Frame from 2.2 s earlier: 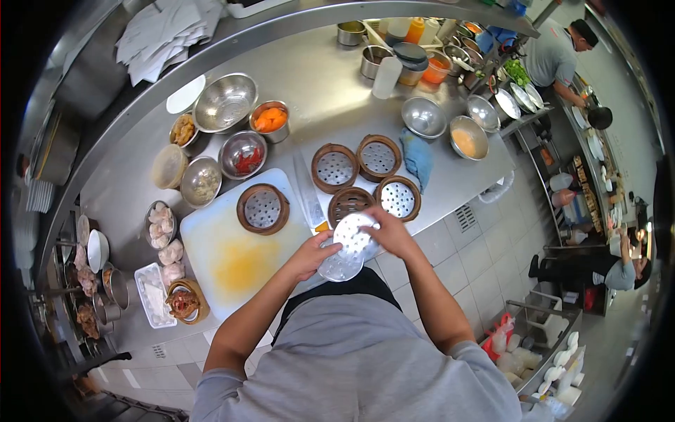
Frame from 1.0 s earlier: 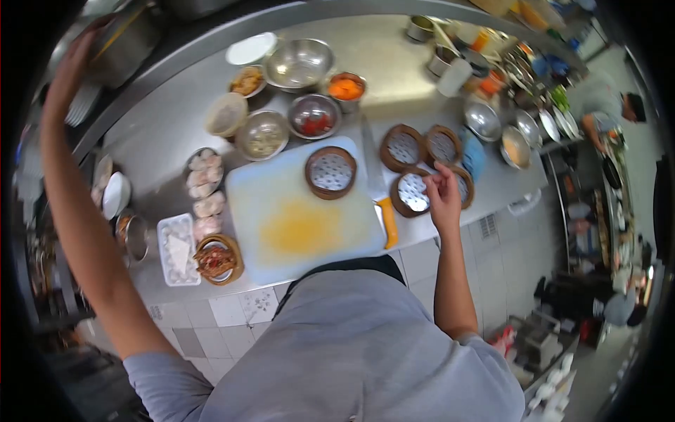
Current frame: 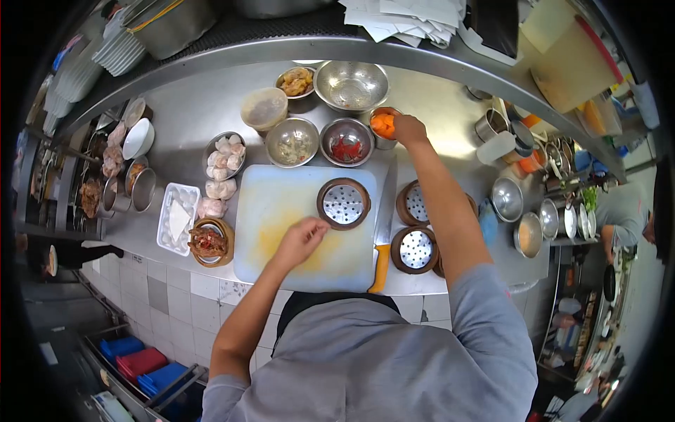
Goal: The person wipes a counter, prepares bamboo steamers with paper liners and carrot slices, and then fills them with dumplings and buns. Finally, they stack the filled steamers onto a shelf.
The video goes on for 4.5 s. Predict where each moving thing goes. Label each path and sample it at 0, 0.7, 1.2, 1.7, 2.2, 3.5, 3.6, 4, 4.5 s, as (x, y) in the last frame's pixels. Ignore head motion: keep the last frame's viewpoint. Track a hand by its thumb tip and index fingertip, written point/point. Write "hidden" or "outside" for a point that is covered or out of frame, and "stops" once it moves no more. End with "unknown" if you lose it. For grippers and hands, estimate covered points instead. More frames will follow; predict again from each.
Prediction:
handful of carrot slices: (387, 126) (396, 124) (411, 227) (398, 225) (408, 218) (400, 212) (404, 210) (396, 212) (428, 215)
left hand: (323, 231)/(325, 229) (341, 206)/(344, 195) (416, 227)/(417, 216) (403, 223)/(405, 216) (418, 217)/(414, 215) (408, 202)/(404, 203) (412, 201)/(409, 201) (400, 208)/(400, 199) (435, 216)/(433, 209)
right hand: (397, 130)/(399, 128) (401, 131)/(400, 118) (429, 230)/(435, 216) (426, 204)/(427, 199) (420, 220)/(419, 219) (429, 189)/(435, 186) (423, 197)/(425, 196) (420, 200)/(423, 195) (459, 206)/(459, 203)

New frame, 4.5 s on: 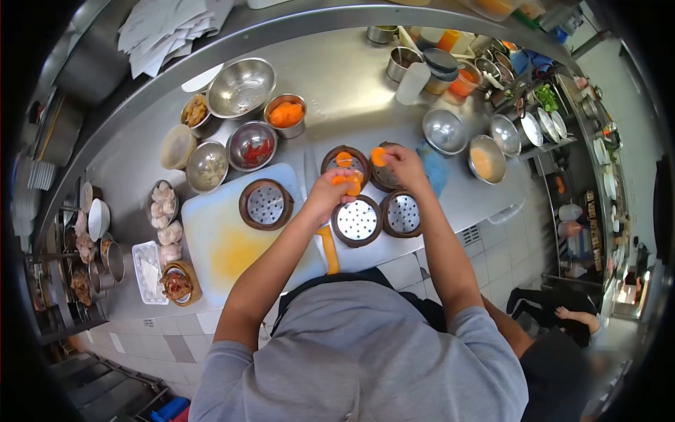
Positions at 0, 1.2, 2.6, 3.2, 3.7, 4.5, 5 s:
handful of carrot slices: (347, 183) (369, 177) hidden hidden hidden hidden hidden
handful of carrot slices: hidden hidden (280, 114) (285, 150) (333, 203) (339, 212) (353, 215)
left hand: (354, 181)/(352, 174) (375, 173)/(374, 167) (262, 267)/(261, 257) (260, 167)/(284, 163) (337, 207)/(339, 203) (347, 215)/(349, 210) (358, 216)/(359, 217)
right hand: (383, 159)/(383, 157) (406, 163)/(407, 159) (275, 119)/(280, 114) (287, 159)/(290, 147) (339, 207)/(343, 200) (365, 212)/(368, 210) (371, 207)/(372, 207)

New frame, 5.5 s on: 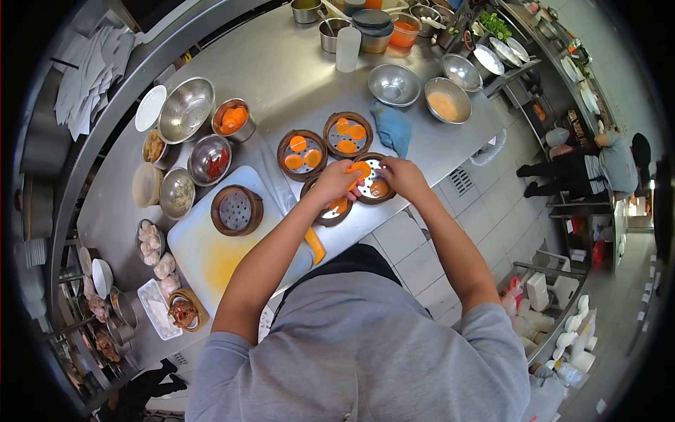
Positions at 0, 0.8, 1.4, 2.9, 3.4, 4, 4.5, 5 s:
handful of carrot slices: (359, 172) (340, 175) (229, 116) hidden hidden hidden hidden hidden
pink siu mai dumpling: hidden hidden hidden (144, 249) (161, 284) (206, 241) (215, 224) (215, 222)
pink siu mai dumpling: hidden hidden hidden (157, 238) (151, 240) (195, 193) (224, 212) (225, 210)
left hand: (361, 173)/(361, 176) (352, 177)/(350, 173) (228, 113)/(222, 104) (145, 252)/(139, 250) (156, 284)/(160, 281) (207, 244)/(204, 239) (222, 232)/(215, 222) (150, 260)/(139, 255)
right hand: (380, 170)/(382, 167) (364, 164)/(364, 161) (368, 161)/(371, 161) (152, 234)/(146, 235) (155, 245)/(149, 241) (190, 207)/(185, 196) (225, 215)/(216, 211) (167, 240)/(155, 231)

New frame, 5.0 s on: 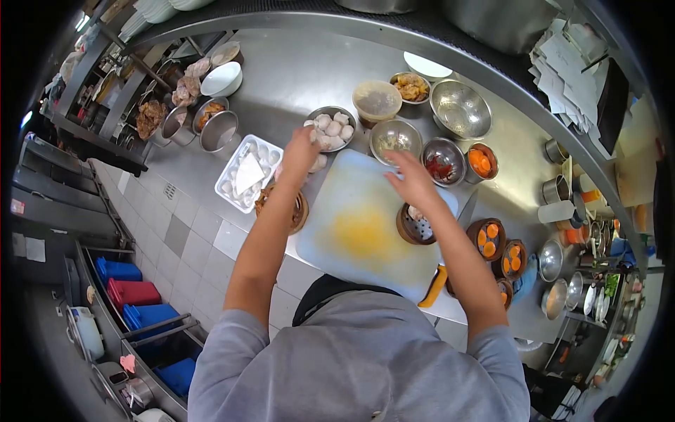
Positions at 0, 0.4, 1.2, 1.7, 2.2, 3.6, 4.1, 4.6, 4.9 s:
steel bowl of white dumplings: (330, 129) (330, 129) (330, 129) (330, 129) (330, 129) (331, 128) (370, 231) (418, 275) (418, 275)
pink siu mai dumpling: hidden hidden (405, 223) (421, 226) (420, 230) (415, 223) stops
left hand: (319, 146)/(314, 129) (313, 149)/(314, 135) (407, 231)/(411, 214) (418, 236)/(426, 221) (421, 243)/(424, 228) (312, 127)/(309, 130) (354, 216)/(357, 211) (408, 280)/(418, 265) (412, 283)/(424, 267)
right hand: (387, 175)/(386, 154) (323, 148)/(317, 141) (431, 236)/(439, 220) (435, 222)/(434, 212) (422, 220)/(421, 206) (431, 267)/(447, 247) (432, 257)/(445, 238) (429, 290)/(436, 272) (424, 289)/(432, 272)

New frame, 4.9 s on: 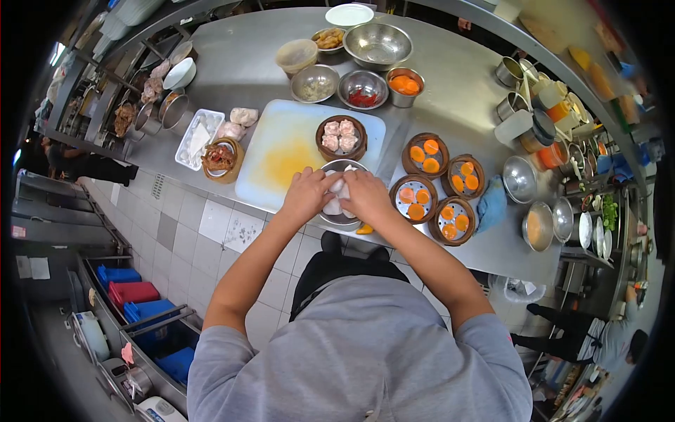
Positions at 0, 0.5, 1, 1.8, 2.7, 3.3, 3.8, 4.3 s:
bamboo steamer of chicken feet: (221, 159) (221, 159) (221, 159) (221, 159) (221, 159) (221, 159) (221, 159) (215, 182)
white dumpling: (335, 186) (332, 174) (419, 150) stops
white dumpling: (345, 190) (405, 173) (432, 146) stops
white dumpling: hidden hidden hidden (367, 188) (436, 159) (432, 156) stops
white dumpling: hidden hidden hidden hidden (389, 187) (404, 195) stops
left hand: (329, 197)/(336, 177) (338, 185)/(336, 166) (419, 157)/(420, 143) (318, 154)/(318, 149) (392, 189)/(391, 181) (370, 178)/(367, 173) (215, 174)/(213, 172) (208, 197)/(214, 196)
right hand: (345, 203)/(348, 182) (400, 178)/(403, 165) (438, 153)/(437, 145) (379, 184)/(375, 179) (430, 162)/(436, 152) (425, 175)/(424, 164) (351, 176)/(344, 169) (354, 184)/(350, 175)

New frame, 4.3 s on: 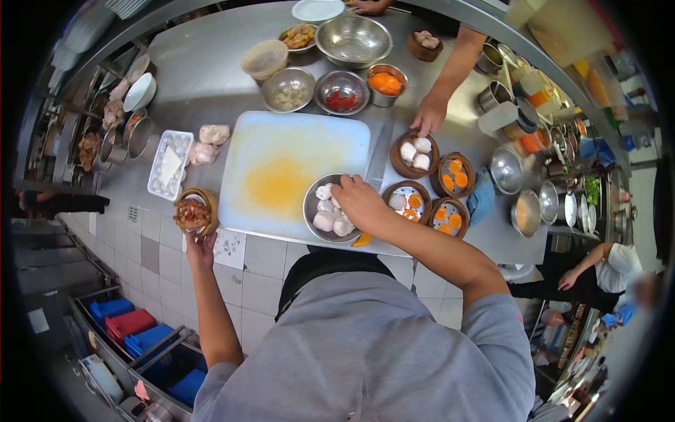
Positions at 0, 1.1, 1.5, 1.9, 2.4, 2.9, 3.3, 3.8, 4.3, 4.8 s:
bamboo steamer of chicken feet: (195, 212) (416, 127) (466, 50) stops
white dumpling: (336, 196) (414, 199) stops
white dumpling: hidden hidden hidden (338, 202) (347, 206) (408, 217) stops
white dumpling: hidden hidden hidden hidden (330, 201) (373, 197) (454, 173) (465, 169) (457, 163) (459, 165)
left hand: (191, 228)/(196, 225) (410, 121)/(404, 126) (409, 120)/(406, 117) (318, 207)/(323, 201) (315, 209)/(318, 201) (378, 207)/(380, 194) (453, 179)/(455, 167) (461, 173)/(467, 164) (339, 200)/(337, 193) (348, 227)/(359, 209)
right hand: (348, 202)/(343, 193) (418, 223)/(416, 217) (384, 217)/(377, 210) (351, 210)/(346, 205) (363, 209)/(358, 203) (418, 228)/(418, 215) (434, 223)/(438, 216) (462, 212)/(464, 204) (452, 167)/(459, 159) (465, 160)/(470, 156)

